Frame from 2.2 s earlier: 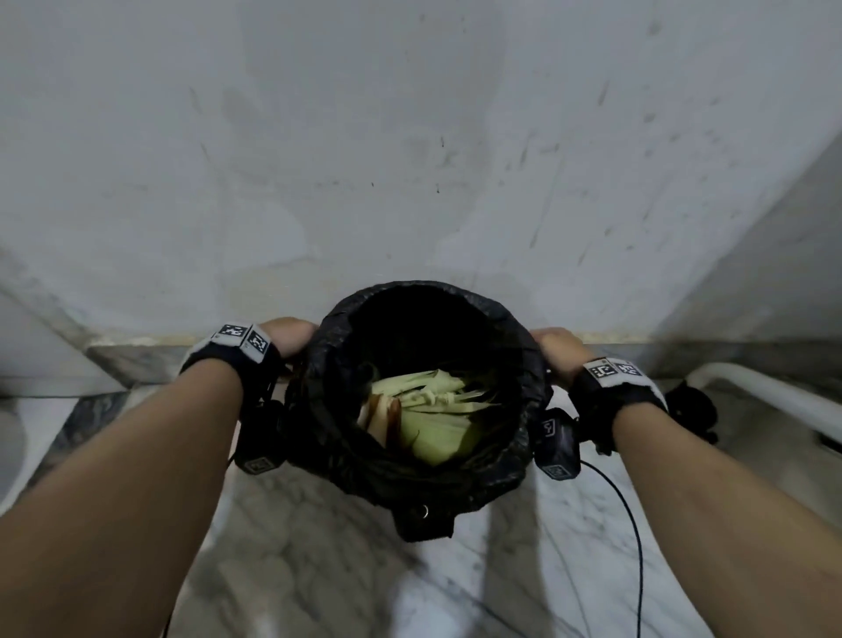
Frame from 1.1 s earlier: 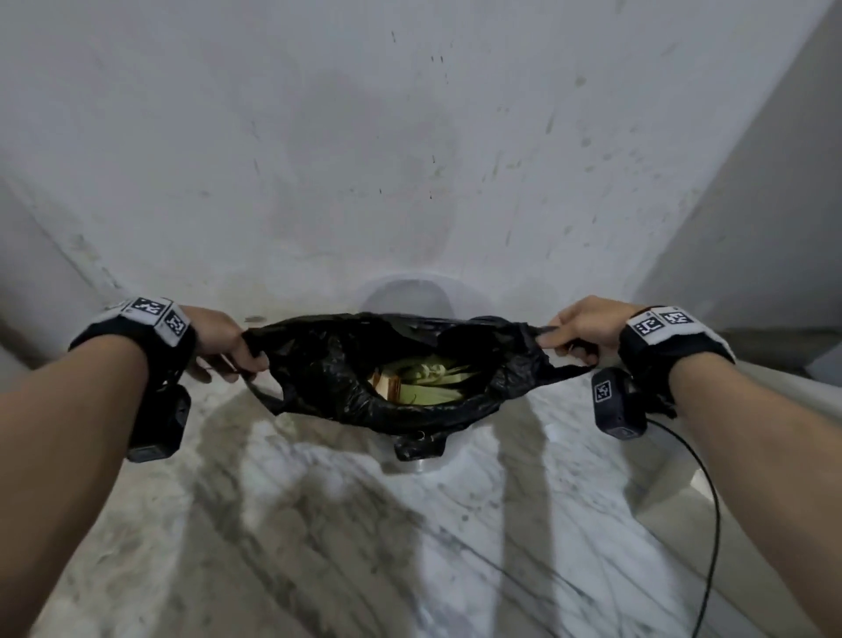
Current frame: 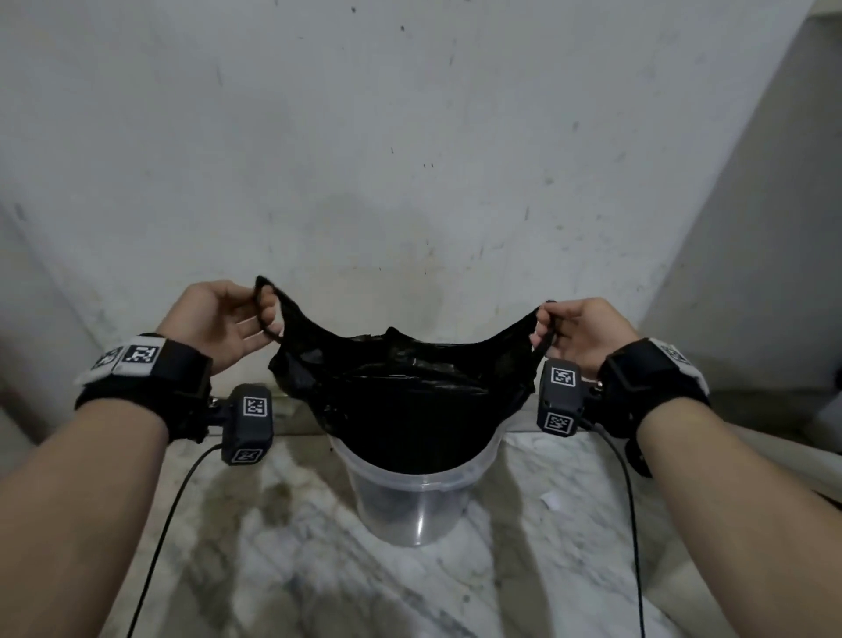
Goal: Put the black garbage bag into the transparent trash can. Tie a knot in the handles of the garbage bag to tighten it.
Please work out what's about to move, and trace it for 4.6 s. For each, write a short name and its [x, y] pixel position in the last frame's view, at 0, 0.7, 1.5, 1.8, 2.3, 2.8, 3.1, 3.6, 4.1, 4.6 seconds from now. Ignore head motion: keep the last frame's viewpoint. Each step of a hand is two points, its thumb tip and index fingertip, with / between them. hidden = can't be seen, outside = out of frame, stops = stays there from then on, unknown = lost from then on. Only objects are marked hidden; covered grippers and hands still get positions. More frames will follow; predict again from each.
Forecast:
black garbage bag: [410, 392] [421, 401] [415, 410] [413, 407] [417, 408] [417, 421] [419, 421] [417, 417] [413, 420] [408, 416]
left hand: [258, 299]/[273, 292] [440, 318]/[436, 317] [433, 337]/[433, 345] [386, 335]/[385, 343] [359, 334]/[361, 342] [343, 364]/[332, 379] [343, 362]/[337, 379] [359, 329]/[361, 336] [370, 378]/[365, 392] [372, 343]/[394, 350]
right hand: [545, 311]/[539, 313] [450, 312]/[445, 292] [426, 345]/[421, 341] [443, 337]/[439, 340] [486, 320]/[487, 327] [499, 378]/[509, 379] [502, 374]/[508, 375] [481, 320]/[485, 328] [499, 347]/[491, 334] [416, 339]/[435, 339]

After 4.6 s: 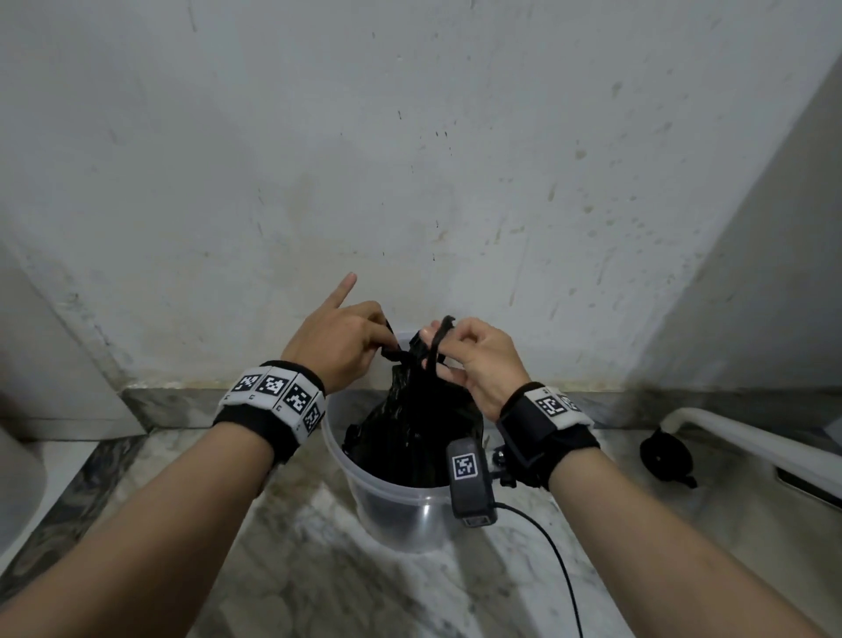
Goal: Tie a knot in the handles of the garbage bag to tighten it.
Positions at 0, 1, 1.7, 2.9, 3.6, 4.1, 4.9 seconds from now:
black garbage bag: [414, 421] [416, 425] [424, 422] [426, 425] [429, 429] [441, 436] [420, 434]
left hand: [375, 338]/[399, 346] [441, 326]/[429, 353] [413, 339]/[408, 348] [422, 343]/[419, 345] [425, 374]/[416, 359] [436, 379]/[460, 388] [366, 372]/[356, 391]
right hand: [424, 336]/[446, 335] [435, 349]/[429, 312] [447, 343]/[444, 333] [455, 337]/[457, 332] [467, 356]/[486, 361] [474, 344]/[487, 349] [480, 387]/[499, 394]

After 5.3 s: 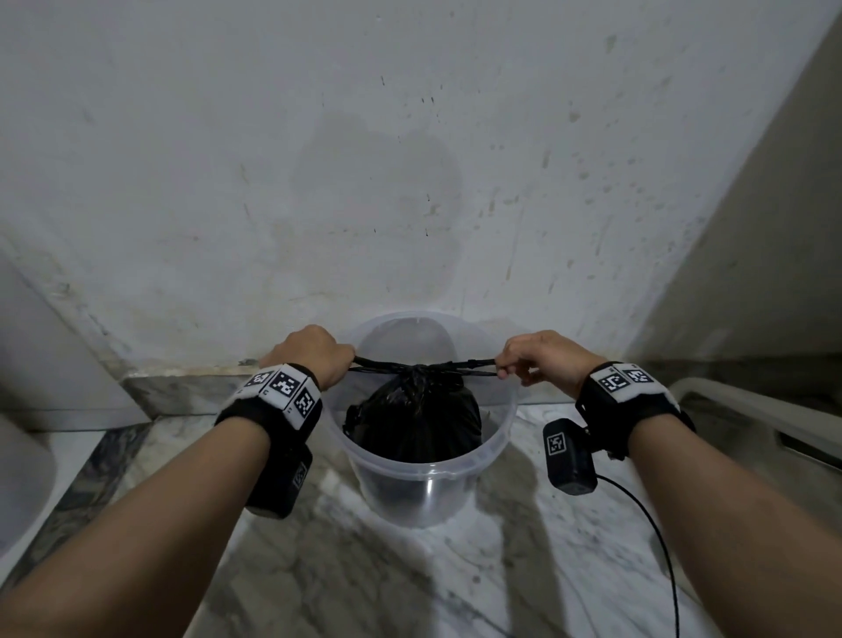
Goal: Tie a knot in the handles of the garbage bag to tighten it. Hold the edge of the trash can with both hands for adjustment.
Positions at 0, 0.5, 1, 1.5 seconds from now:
left hand: [343, 358]/[334, 376] [319, 345]/[315, 350] [333, 396]/[334, 390] [333, 396]/[333, 390]
right hand: [496, 363]/[503, 374] [525, 336]/[523, 336] [513, 382]/[502, 366] [512, 384]/[502, 364]

